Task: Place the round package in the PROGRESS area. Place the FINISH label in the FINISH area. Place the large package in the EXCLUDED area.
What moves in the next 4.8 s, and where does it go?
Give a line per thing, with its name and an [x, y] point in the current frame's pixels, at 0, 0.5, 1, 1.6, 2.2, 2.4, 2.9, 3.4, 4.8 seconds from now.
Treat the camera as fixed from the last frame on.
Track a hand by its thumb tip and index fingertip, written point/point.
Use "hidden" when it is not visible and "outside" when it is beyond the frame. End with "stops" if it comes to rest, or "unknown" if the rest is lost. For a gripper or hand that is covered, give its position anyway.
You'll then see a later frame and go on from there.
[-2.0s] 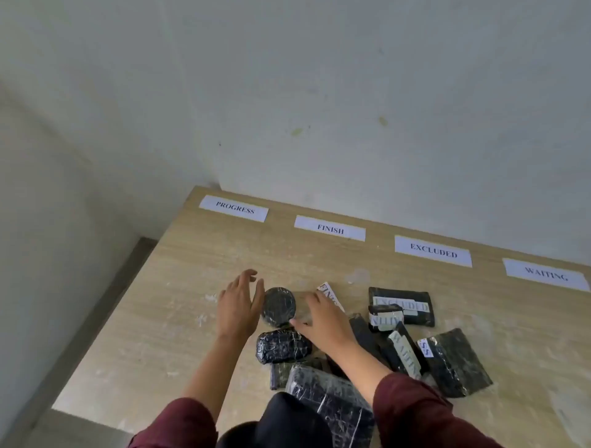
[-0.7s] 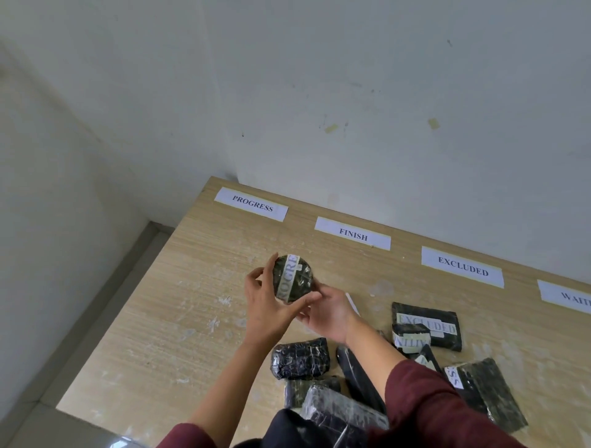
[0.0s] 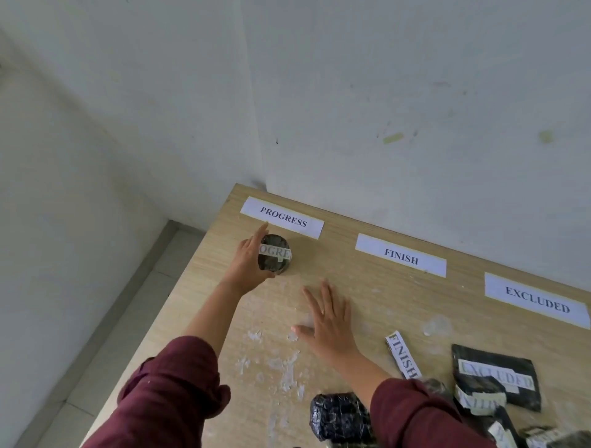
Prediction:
thin white FINISH label package: [404, 356] [404, 356] [401, 348] [408, 323] [400, 279] stops
large flat EXCLUDED package: [434, 395] [434, 395] [434, 395] [434, 395] [434, 395] [434, 395] [434, 395] [449, 438] outside
left hand: [277, 274]/[264, 225] [287, 262]/[257, 236] [315, 305]/[281, 280] [378, 336]/[346, 287] [388, 344]/[349, 288] [387, 345]/[349, 288] [360, 341]/[348, 316] [373, 368]/[367, 347] [543, 426]/[521, 397]
right hand: [295, 324]/[307, 285] [295, 324]/[308, 287] [394, 342]/[397, 326] [409, 325]/[409, 316] [407, 279]/[419, 278] [420, 284]/[431, 283] [453, 398]/[458, 391] [439, 423]/[462, 375] outside

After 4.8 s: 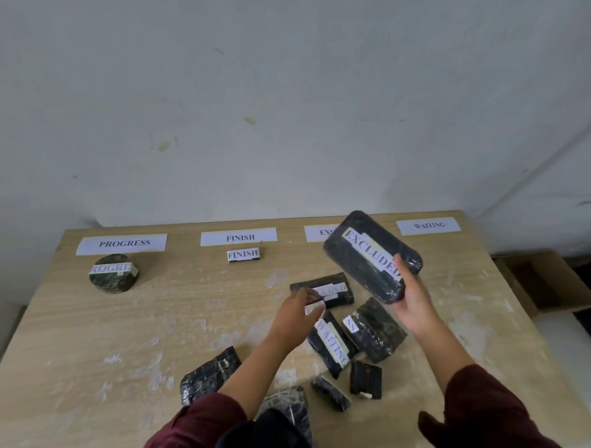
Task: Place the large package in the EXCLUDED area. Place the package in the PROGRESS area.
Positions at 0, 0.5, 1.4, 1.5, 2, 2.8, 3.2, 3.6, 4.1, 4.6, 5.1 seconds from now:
large flat EXCLUDED package: [372, 256] [384, 263] [356, 262] stops
tall dark PROGRESS package: [375, 329] [375, 329] [375, 329] [375, 329] [375, 329] [371, 330] [330, 325] [189, 327] [93, 316] stops
left hand: [325, 303]/[317, 294] [380, 299]/[353, 277] [336, 299]/[321, 286] [335, 299]/[320, 286] [331, 297]/[319, 290] [334, 306]/[346, 312] [336, 339]/[320, 316] [210, 332]/[177, 330] [121, 319]/[66, 329] [116, 316]/[63, 321] [120, 325]/[59, 330]
right hand: [393, 260]/[384, 260] [407, 252]/[403, 259] [348, 277]/[353, 255] [346, 279]/[350, 256] [352, 310]/[351, 299] [365, 358]/[384, 310] [344, 314]/[338, 289] [230, 316]/[223, 309] [162, 366]/[151, 326] [160, 368]/[152, 327] [188, 394]/[191, 354]

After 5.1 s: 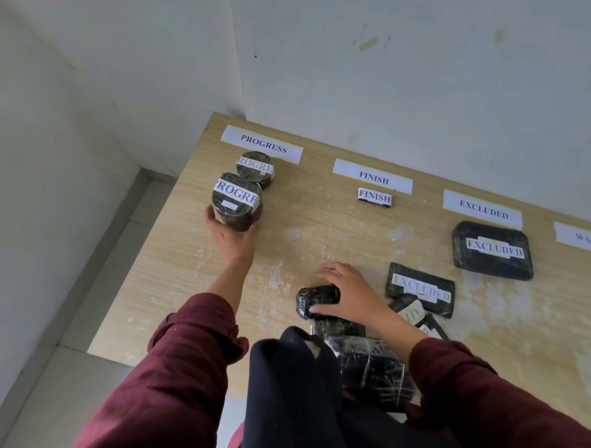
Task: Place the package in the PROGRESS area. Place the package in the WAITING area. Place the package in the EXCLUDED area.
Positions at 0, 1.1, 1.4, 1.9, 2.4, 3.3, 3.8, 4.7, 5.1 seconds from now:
crinkled glossy black WAITING package: [319, 302] [359, 271] [365, 270] [531, 309] outside outside stops
flat rectangular EXCLUDED package: [420, 289] [420, 289] [420, 289] [420, 289] [420, 289] [420, 289] [420, 289] [430, 294] [490, 300]
left hand: [260, 222]/[212, 206] [340, 257]/[344, 261] [348, 265]/[345, 265] [480, 288]/[483, 294] [575, 318]/[561, 279] [567, 310]/[556, 275] [541, 319]/[534, 307] [393, 295]/[391, 285] [440, 285]/[434, 274]
right hand: [311, 306]/[313, 273] [393, 258]/[353, 282] [375, 272]/[372, 274] [558, 302]/[528, 299] outside [590, 281]/outside [554, 337]/[562, 322] [437, 313]/[458, 293] [516, 310]/[510, 306]

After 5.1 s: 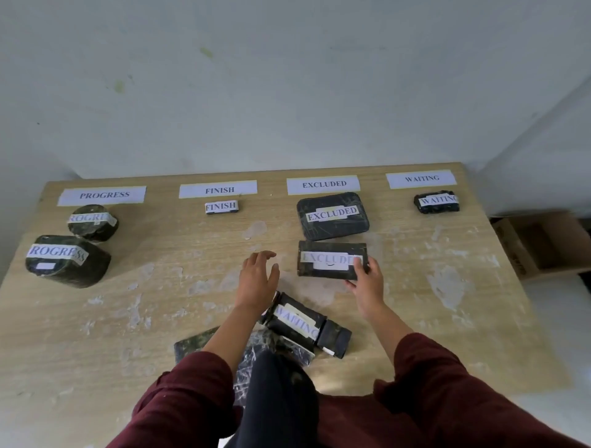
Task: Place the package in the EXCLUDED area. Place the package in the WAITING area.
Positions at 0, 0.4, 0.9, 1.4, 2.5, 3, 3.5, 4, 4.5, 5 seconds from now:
flat rectangular EXCLUDED package: [332, 260] [352, 265] [349, 265] [347, 264] [339, 265] stops
flat black WAITING pouch: [296, 320] [296, 320] [296, 320] [296, 320] [301, 301] [290, 271] [292, 244] [438, 256] [448, 240] [452, 234]
left hand: [274, 264]/[273, 256] [306, 269]/[299, 253] [321, 259]/[315, 232] [312, 256]/[307, 231] [258, 269]/[253, 257] [270, 267]/[267, 261] [279, 255]/[269, 254] [386, 258]/[382, 252] [444, 285]/[412, 239] [436, 288]/[412, 238]
right hand: [355, 260]/[355, 258] [369, 260]/[379, 256] [332, 290]/[334, 267] [327, 286]/[328, 264] [299, 298]/[307, 284] [297, 260]/[295, 251] [305, 242]/[309, 240] [455, 256]/[448, 260] [465, 236]/[470, 240] [435, 244]/[454, 231]

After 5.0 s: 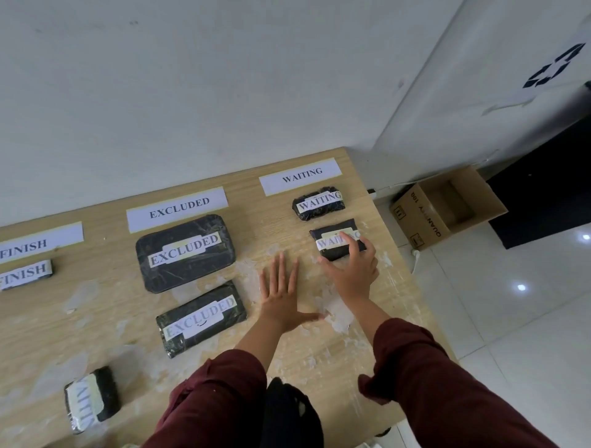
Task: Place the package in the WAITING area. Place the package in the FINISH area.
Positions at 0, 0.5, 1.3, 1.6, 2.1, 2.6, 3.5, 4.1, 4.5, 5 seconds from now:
small square black FINISH package: [198, 423] [198, 423] [194, 361] [182, 349] [66, 368] [25, 327] [27, 310] stops
small boxy WAITING package: [91, 399] [91, 399] [91, 399] [91, 399] [91, 399] [91, 399] [89, 404] [73, 370] [133, 353] [286, 331]
left hand: [324, 313]/[294, 257] [189, 345]/[193, 327] [132, 386]/[143, 368] [151, 391]/[142, 361] [80, 384]/[39, 350] [41, 337]/[1, 312] [17, 354]/outside [31, 387]/[47, 369] [118, 381]/[104, 329] [282, 350]/[272, 318]
right hand: [319, 259]/[340, 236] [265, 327]/[265, 313] [201, 353]/[190, 364] [191, 337]/[175, 356] [79, 369]/[81, 371] [69, 356]/[73, 325] [60, 443]/[82, 376] [77, 398]/[66, 353] [136, 375]/[148, 329] [333, 345]/[340, 320]

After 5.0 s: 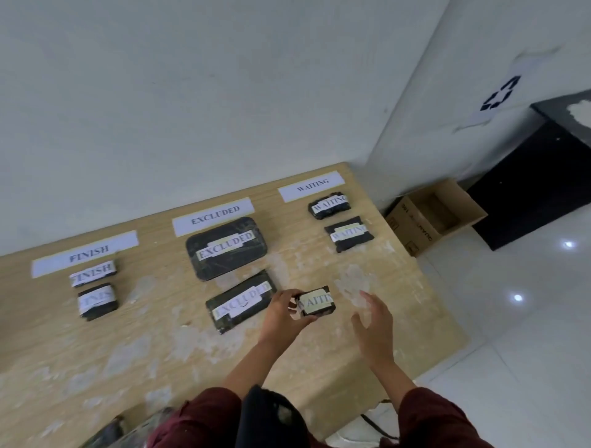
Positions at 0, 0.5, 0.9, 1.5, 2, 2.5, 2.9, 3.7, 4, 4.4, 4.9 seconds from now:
small boxy WAITING package: [316, 302] [374, 267] stops
small oblong FINISH box: [210, 422] [210, 422] [210, 422] [210, 422] [207, 416] [206, 361] [162, 358] [104, 336] [100, 337] [92, 337] [88, 340]
slim olive-black wrapped package: [103, 435] [103, 435] [103, 435] [103, 435] [103, 435] [103, 435] [103, 435] [103, 435] [103, 435] outside [95, 372]
left hand: [315, 317]/[303, 293] [375, 281]/[360, 261] [367, 281]/[351, 261] [178, 355]/[179, 347] [62, 427]/[68, 415] [93, 380]/[102, 367] [138, 373]/[130, 352] [99, 350]/[87, 335] [99, 352]/[84, 336] [92, 352]/[77, 336] [53, 360]/[69, 364]
right hand: [354, 313]/[358, 293] [365, 315]/[382, 296] [364, 315]/[380, 296] [253, 357]/[242, 353] outside/[175, 390] [197, 369]/[207, 349] [179, 340]/[173, 348] [137, 384]/[145, 389] [112, 413]/[120, 399] [107, 445]/[102, 425] [102, 388]/[98, 364]

